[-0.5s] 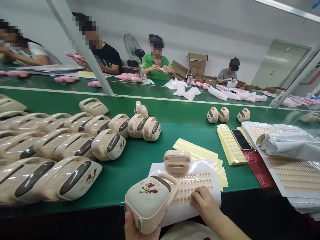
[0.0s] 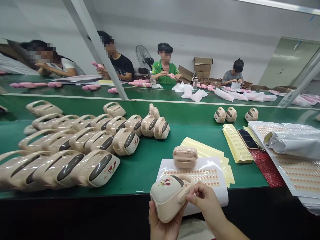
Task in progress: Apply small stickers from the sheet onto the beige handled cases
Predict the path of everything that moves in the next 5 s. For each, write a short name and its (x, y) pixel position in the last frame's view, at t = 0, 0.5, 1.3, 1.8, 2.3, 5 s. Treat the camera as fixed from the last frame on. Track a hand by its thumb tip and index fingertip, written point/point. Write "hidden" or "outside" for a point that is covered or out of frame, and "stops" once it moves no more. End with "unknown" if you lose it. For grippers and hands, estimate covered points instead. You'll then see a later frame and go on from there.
beige handled case with cartoon print: (170, 197) (171, 199) (166, 201) (171, 202) (181, 210) hidden
left hand: (150, 203)/(163, 185) (153, 203)/(164, 186) (148, 202)/(166, 187) (175, 225)/(159, 189) (180, 229)/(179, 197) unknown
right hand: (186, 196)/(189, 199) (185, 197)/(187, 200) (196, 194)/(193, 190) (195, 186)/(198, 191) (184, 200)/(186, 199) (244, 157)/(242, 158)

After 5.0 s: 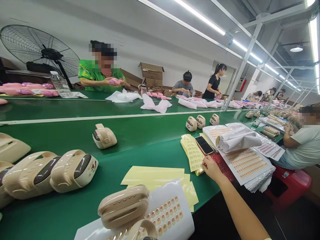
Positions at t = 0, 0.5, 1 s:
right hand: (204, 165)/(203, 167) (201, 160)/(202, 162) (188, 196)/(192, 195)

